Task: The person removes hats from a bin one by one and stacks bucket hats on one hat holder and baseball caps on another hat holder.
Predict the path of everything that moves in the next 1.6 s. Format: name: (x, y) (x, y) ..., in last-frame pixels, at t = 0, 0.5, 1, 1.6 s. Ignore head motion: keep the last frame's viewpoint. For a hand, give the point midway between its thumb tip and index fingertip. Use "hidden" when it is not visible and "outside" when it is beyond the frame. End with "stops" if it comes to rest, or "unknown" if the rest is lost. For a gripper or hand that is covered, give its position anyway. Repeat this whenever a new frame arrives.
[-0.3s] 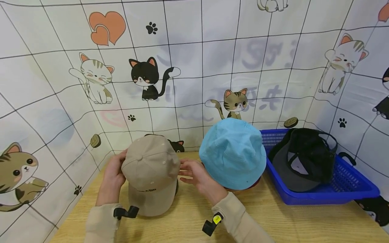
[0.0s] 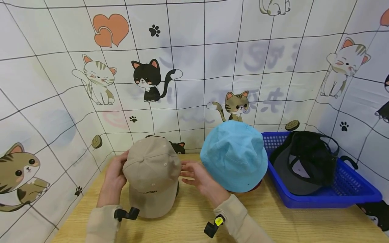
left hand: (136, 150) (136, 151) (136, 152) (123, 138)
right hand: (183, 166) (185, 164) (187, 160) (201, 143)

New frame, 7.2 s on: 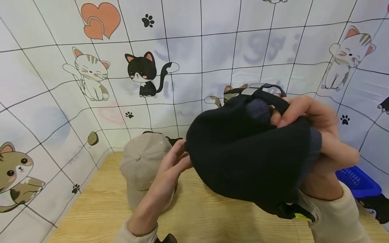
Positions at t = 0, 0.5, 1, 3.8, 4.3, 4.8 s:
nested black and gray baseball caps: (250, 152) (266, 156) (208, 196) (151, 168) stops

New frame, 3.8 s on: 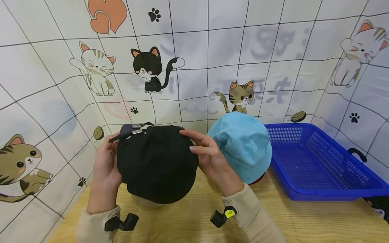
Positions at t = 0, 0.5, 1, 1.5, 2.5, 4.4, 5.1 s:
nested black and gray baseball caps: (157, 163) (158, 161) (159, 162) (162, 160) (153, 162) (147, 167) (148, 167)
right hand: (189, 141) (190, 138) (190, 138) (192, 136) (183, 140) (175, 148) (175, 149)

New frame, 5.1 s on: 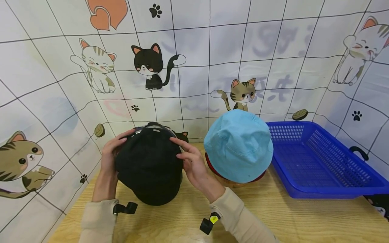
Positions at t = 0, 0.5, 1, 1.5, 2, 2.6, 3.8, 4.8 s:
right hand: (176, 147) (177, 148) (177, 148) (178, 149) (178, 148) (178, 149) (179, 151) (185, 149)

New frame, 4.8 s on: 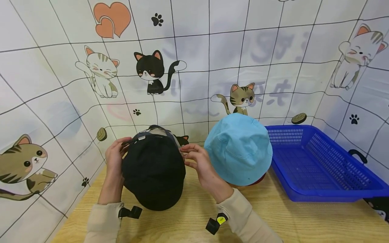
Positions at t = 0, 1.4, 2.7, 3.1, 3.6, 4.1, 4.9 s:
right hand: (186, 152) (189, 152) (184, 160) (185, 159) (181, 153) stops

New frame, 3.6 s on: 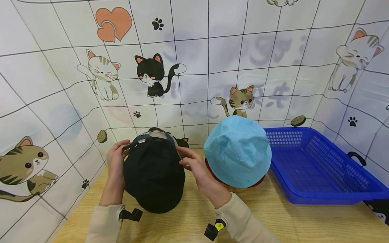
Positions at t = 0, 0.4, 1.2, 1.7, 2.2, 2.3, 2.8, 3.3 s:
nested black and gray baseball caps: (154, 173) (154, 173) (149, 174) (147, 174) (143, 167) (144, 167) (149, 171) (150, 171)
right hand: (181, 155) (181, 154) (179, 157) (176, 168) (178, 158) (179, 158) (180, 162) (182, 162)

